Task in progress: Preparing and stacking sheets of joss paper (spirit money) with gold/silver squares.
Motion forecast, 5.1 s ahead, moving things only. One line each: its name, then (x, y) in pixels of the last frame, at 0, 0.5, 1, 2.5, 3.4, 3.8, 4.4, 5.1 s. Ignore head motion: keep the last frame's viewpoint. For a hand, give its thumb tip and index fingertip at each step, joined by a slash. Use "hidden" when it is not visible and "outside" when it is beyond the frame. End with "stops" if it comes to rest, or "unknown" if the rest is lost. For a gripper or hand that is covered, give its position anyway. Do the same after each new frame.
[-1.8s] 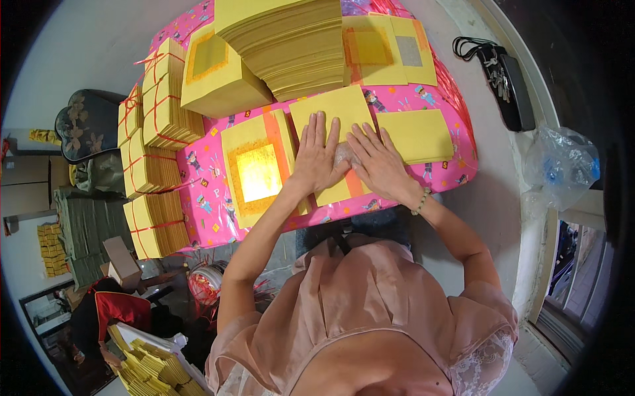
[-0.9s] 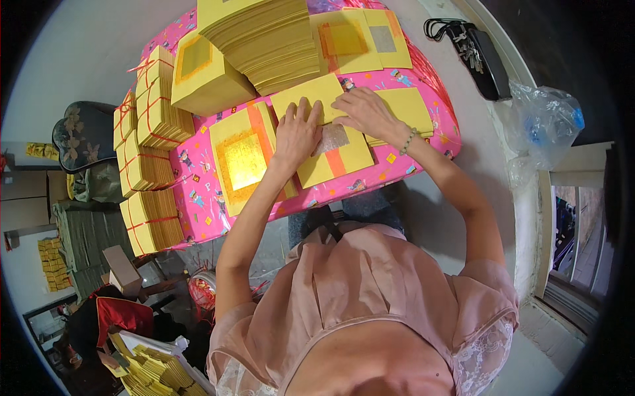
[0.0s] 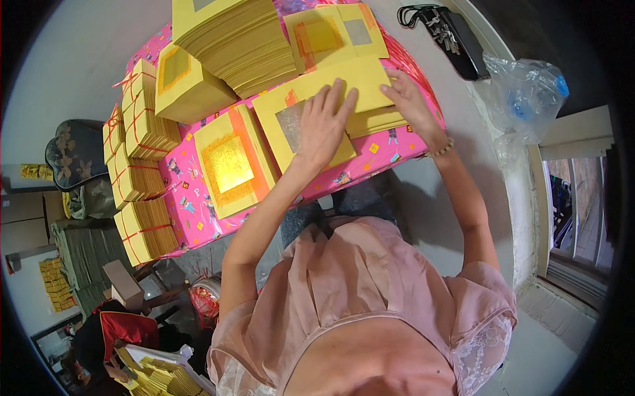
yellow joss paper sheets with silver square: (351, 86) (370, 102) (373, 104) (373, 104) (374, 104) (374, 105) (372, 100) (374, 98)
left hand: (339, 115)/(349, 88) (357, 135)/(362, 115) (358, 137)/(361, 120) (358, 138)/(360, 118) (357, 139)/(363, 118) (357, 139)/(363, 119) (359, 139)/(359, 117) (322, 176)/(312, 156)
right hand: (380, 84)/(378, 72) (401, 104)/(400, 94) (410, 107)/(412, 103) (407, 121)/(409, 114) (409, 117)/(407, 117) (411, 117)/(409, 117) (403, 106)/(405, 103) (349, 162)/(347, 153)

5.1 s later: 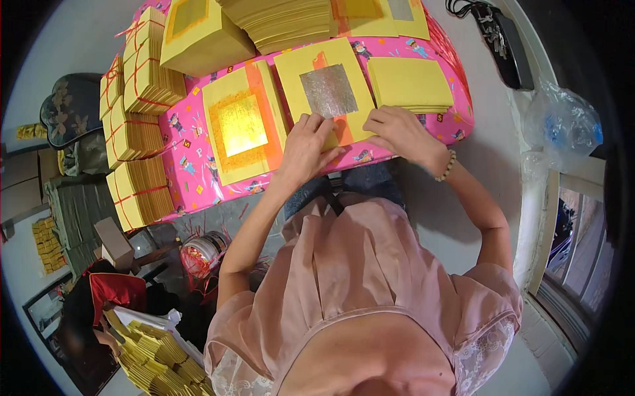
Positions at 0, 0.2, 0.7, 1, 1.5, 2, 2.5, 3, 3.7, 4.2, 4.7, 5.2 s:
yellow joss paper sheets with silver square: (327, 92) (329, 92) (329, 93) (328, 91) (326, 87) (320, 64) (319, 68) (322, 69) (318, 67) stops
left hand: (341, 150)/(334, 127) (340, 148)/(332, 133) (338, 143)/(331, 138) (338, 141)/(331, 137) (334, 123)/(331, 112) (343, 112)/(340, 73) (342, 104)/(336, 67) (342, 103)/(336, 70) (344, 107)/(336, 73) (345, 108)/(335, 75) (346, 110)/(334, 73) (338, 105)/(326, 68)
right hand: (372, 140)/(373, 130) (373, 135)/(376, 130) (374, 130)/(377, 127) (373, 128)/(377, 125) (364, 113)/(364, 105) (335, 45)/(337, 39) (321, 50)/(319, 44) (314, 54)/(310, 47) (330, 65)/(329, 55) (348, 85)/(346, 77) (348, 87)/(345, 79) (345, 88)/(341, 75)

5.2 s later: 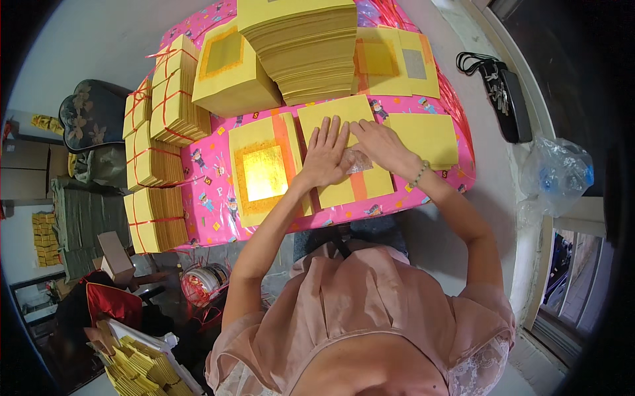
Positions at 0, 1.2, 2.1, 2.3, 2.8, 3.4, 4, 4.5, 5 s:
yellow joss paper sheets with silver square: (337, 117) (412, 125) (416, 139) (417, 138) (415, 140) (416, 140) (425, 137) stops
left hand: (353, 159)/(344, 123) (385, 150)/(409, 128) (391, 168)/(413, 146) (396, 168)/(412, 147) (400, 170)/(412, 149) (359, 202)/(360, 175) (351, 200)/(349, 189) (351, 196)/(347, 190) (349, 194)/(348, 189)
right hand: (361, 144)/(358, 131) (438, 130)/(439, 115) (442, 146)/(443, 135) (442, 146)/(445, 136) (422, 152)/(431, 130) (419, 152)/(422, 132) (381, 194)/(382, 184) (381, 188)/(383, 183) (380, 188)/(383, 183)

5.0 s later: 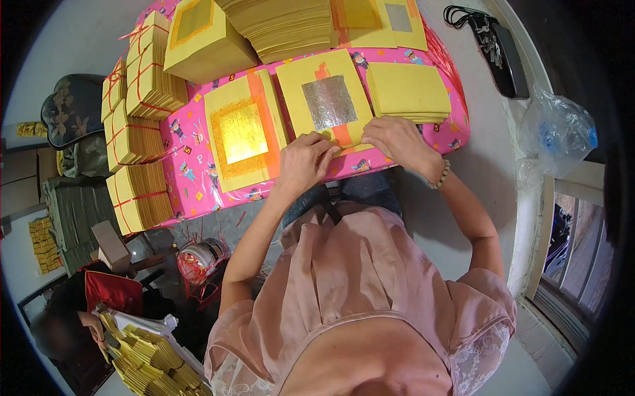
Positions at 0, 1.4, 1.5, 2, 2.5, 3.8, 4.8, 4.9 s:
yellow joss paper sheets with silver square: (328, 102) (321, 75) (323, 75) (324, 79) (321, 79) (319, 74) (315, 69) (313, 67)
left hand: (334, 150)/(333, 145) (346, 122)/(334, 78) (347, 122)/(335, 78) unknown
right hand: (367, 143)/(370, 137) (332, 55)/(332, 47) (326, 59)/(324, 51) (313, 66)/(311, 59) (314, 68)/(310, 58) (349, 122)/(342, 96) (344, 91)/(345, 86) (340, 85)/(342, 78)

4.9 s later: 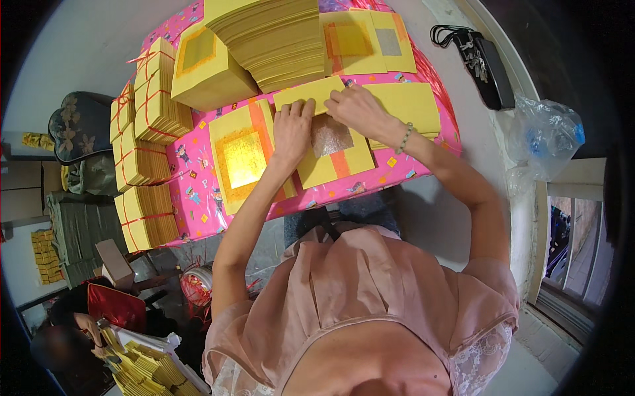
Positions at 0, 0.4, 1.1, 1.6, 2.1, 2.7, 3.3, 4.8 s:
yellow joss paper sheets with silver square: (311, 95) (351, 86) (400, 111) (397, 114) (399, 115) (405, 107) stops
yellow joss paper sheets with silver square: (330, 138) (330, 138) (330, 138) (330, 138) (330, 138) (330, 129) (326, 131) (307, 111)
left hand: (306, 121)/(309, 99) (335, 115)/(347, 86) (382, 142)/(385, 119) (383, 138)/(382, 122) (385, 143)/(384, 121) (343, 177)/(337, 151) (336, 178)/(332, 170) (333, 159)/(335, 134)
right hand: (336, 111)/(337, 104) (389, 88)/(389, 79) (430, 120)/(426, 110) (429, 123)/(431, 118) (432, 121)/(431, 120) (396, 133)/(392, 123) (360, 173)/(362, 166) (341, 104)/(342, 97)

